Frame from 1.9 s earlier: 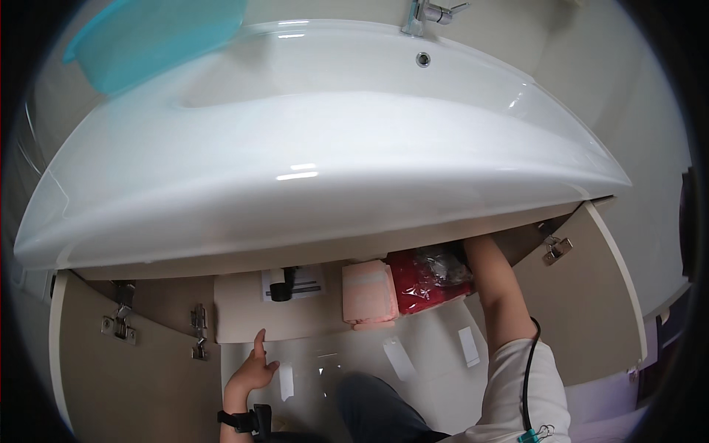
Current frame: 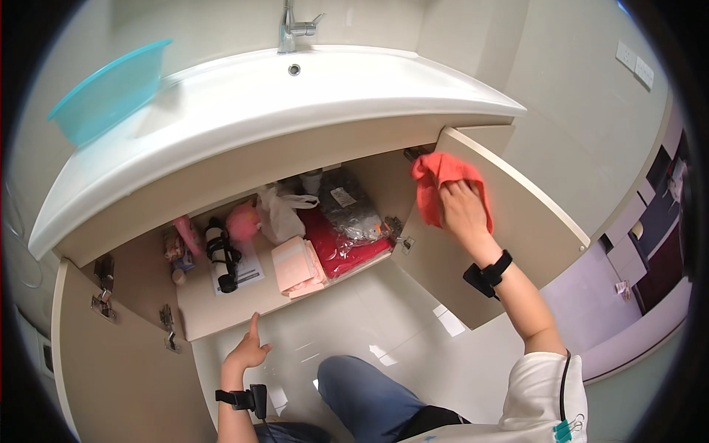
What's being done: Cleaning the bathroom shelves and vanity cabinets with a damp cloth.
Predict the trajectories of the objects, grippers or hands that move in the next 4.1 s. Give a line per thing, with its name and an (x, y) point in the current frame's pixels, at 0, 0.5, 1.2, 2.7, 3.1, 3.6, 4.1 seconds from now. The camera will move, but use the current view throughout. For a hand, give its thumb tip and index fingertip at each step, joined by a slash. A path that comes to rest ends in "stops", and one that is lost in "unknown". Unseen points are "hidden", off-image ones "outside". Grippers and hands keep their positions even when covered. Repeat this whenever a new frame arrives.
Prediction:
coral red cleaning cloth: (445, 179) (467, 158) (424, 230) (535, 205) (467, 148) (565, 232) (464, 314)
left hand: (270, 346)/(253, 313) (275, 352)/(258, 318) (274, 354)/(257, 321) (275, 350)/(261, 317) (282, 350)/(269, 315) stops
right hand: (446, 200)/(443, 184) (458, 179)/(461, 152) (421, 249)/(420, 235) (525, 214)/(536, 194) (466, 158)/(471, 131) (558, 235)/(572, 216) (465, 332)/(464, 328)

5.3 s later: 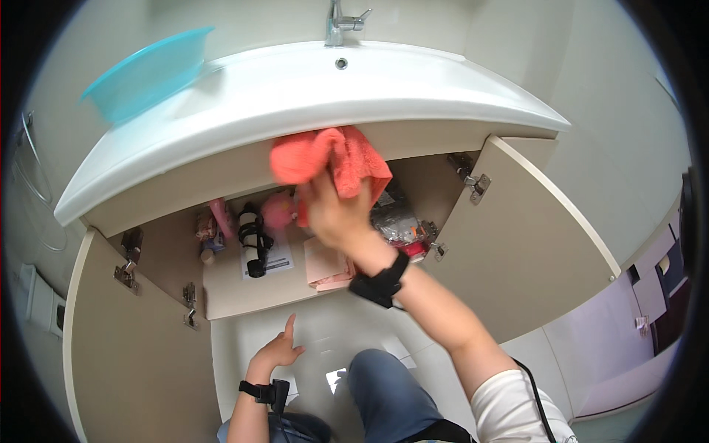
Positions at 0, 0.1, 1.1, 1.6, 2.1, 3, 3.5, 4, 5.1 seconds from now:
coral red cleaning cloth: (330, 161) (344, 157) (211, 190) (127, 166) (359, 152) (364, 162) (185, 202) (450, 148) (290, 195)
left hand: (303, 350)/(290, 315) (303, 351)/(289, 316) (272, 362)/(252, 331) (278, 356)/(258, 323) (277, 360)/(258, 328) (271, 357)/(251, 325) (273, 356)/(253, 324) (273, 359)/(254, 326) (280, 368)/(256, 335)
right hand: (314, 179)/(319, 150) (337, 180)/(333, 156) (225, 213)/(215, 204) (160, 204)/(149, 199) (332, 166)/(330, 153) (351, 176)/(342, 160) (207, 220)/(209, 215) (435, 154)/(445, 135) (321, 157)/(305, 154)

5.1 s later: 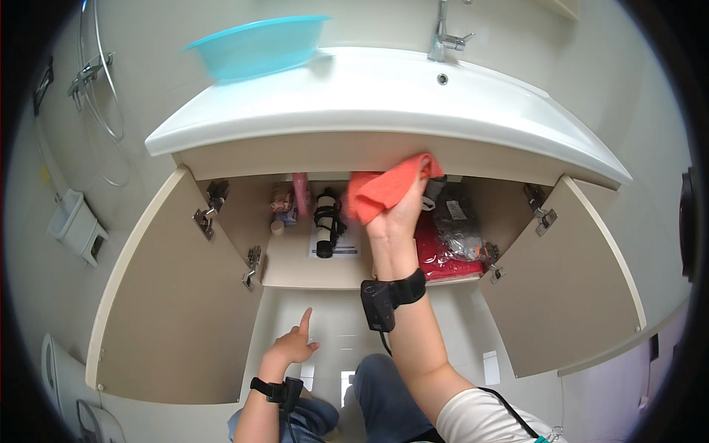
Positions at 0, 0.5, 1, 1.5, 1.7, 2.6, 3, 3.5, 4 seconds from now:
coral red cleaning cloth: (388, 187) (255, 199) (513, 195) (409, 196) (354, 223) (161, 171) (103, 314) (171, 358) (210, 370)
left hand: (319, 347)/(306, 311) (317, 353)/(305, 319) (323, 354)/(314, 320) (327, 353)/(320, 319) (326, 348)/(318, 312) (231, 367)/(215, 339) (52, 372)/(61, 335) (53, 347)/(87, 310) (65, 340)/(93, 309)
right hand: (423, 160)/(407, 154) (260, 167)/(256, 163) (535, 175)/(527, 166) (428, 170)/(420, 170) (381, 208)/(367, 196) (148, 193)/(150, 163) (113, 365)/(87, 342) (171, 395)/(154, 381) (210, 396)/(187, 375)

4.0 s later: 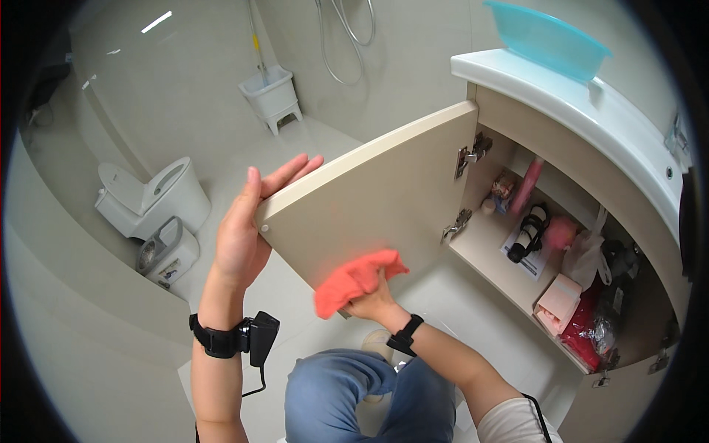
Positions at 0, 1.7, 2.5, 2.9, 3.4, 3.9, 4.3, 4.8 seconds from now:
coral red cleaning cloth: (354, 279) (446, 237) (366, 294) (331, 181) (365, 306) (453, 182) (438, 251) (469, 210)
beige cabinet door: (369, 205) (378, 205) (374, 205) (400, 203) (373, 210) (371, 209) (379, 213) (386, 215)
left hand: (251, 162)/(307, 158) (255, 171)/(287, 161) (266, 172)/(298, 158) (257, 177)/(296, 181) (265, 164)/(314, 168) (268, 175)/(306, 170) (271, 184)/(301, 168) (281, 199)/(306, 175)
right hand: (332, 299)/(329, 270) (430, 237)/(445, 225) (336, 303)/(349, 287) (272, 222)/(283, 183) (344, 316)/(347, 300) (415, 202)/(421, 191) (414, 257)/(430, 244) (457, 204)/(459, 200)

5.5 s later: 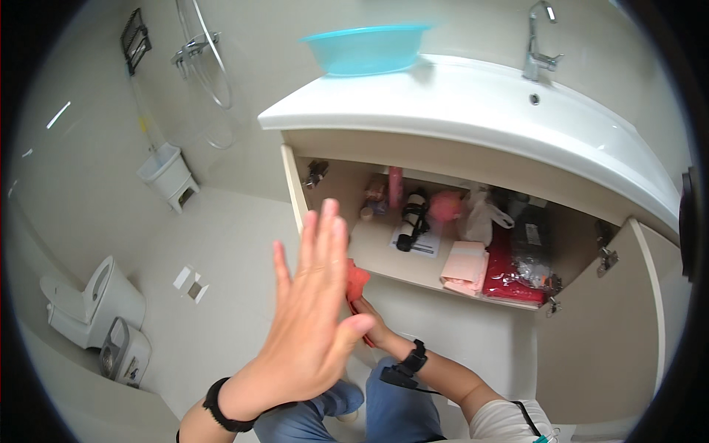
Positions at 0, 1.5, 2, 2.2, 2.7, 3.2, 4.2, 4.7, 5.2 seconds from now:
coral red cleaning cloth: (356, 282) (585, 291) (640, 300) (557, 352) (571, 342) (470, 313) (465, 313) (467, 309) (532, 284)
beige cabinet door: (299, 210) (399, 208) stops
pale pink open box with pink contents: (464, 267) (464, 267) (464, 267) (464, 267) (464, 267) (464, 267) (472, 267) (470, 267) (536, 238)
left hand: (379, 313)/(336, 219) (505, 160)/(498, 116) unknown
right hand: (358, 296)/(346, 281) (570, 296)/(579, 276) (622, 305)/(632, 289) (550, 350)/(555, 333) (554, 332)/(562, 318) (477, 284)/(480, 295) (466, 274)/(478, 287) (472, 283)/(484, 275) (541, 263)/(541, 258)

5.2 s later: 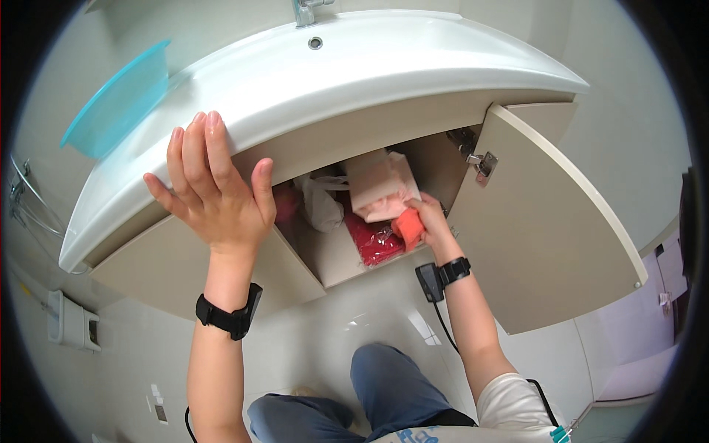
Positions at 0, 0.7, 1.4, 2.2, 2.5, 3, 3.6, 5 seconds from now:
coral red cleaning cloth: (408, 226) (405, 214) (383, 269) (343, 260) (379, 272) (525, 181) (602, 213) (537, 339)
pale pink open box with pink contents: (381, 185) (387, 174) (339, 237) (301, 235) (303, 241) stops
left hand: (263, 156)/(216, 114) (265, 155)/(217, 111) (261, 152)/(217, 111) (261, 156)/(212, 112) (258, 156)/(207, 114) (249, 159)/(203, 119) (247, 159)/(202, 118) unknown
right hand: (404, 202)/(402, 196) (410, 188)/(412, 180) (387, 234)/(377, 235) (322, 248)/(320, 237) (381, 259)/(374, 255) (502, 210)/(510, 183) (573, 240)/(576, 207) (527, 329)/(534, 323)

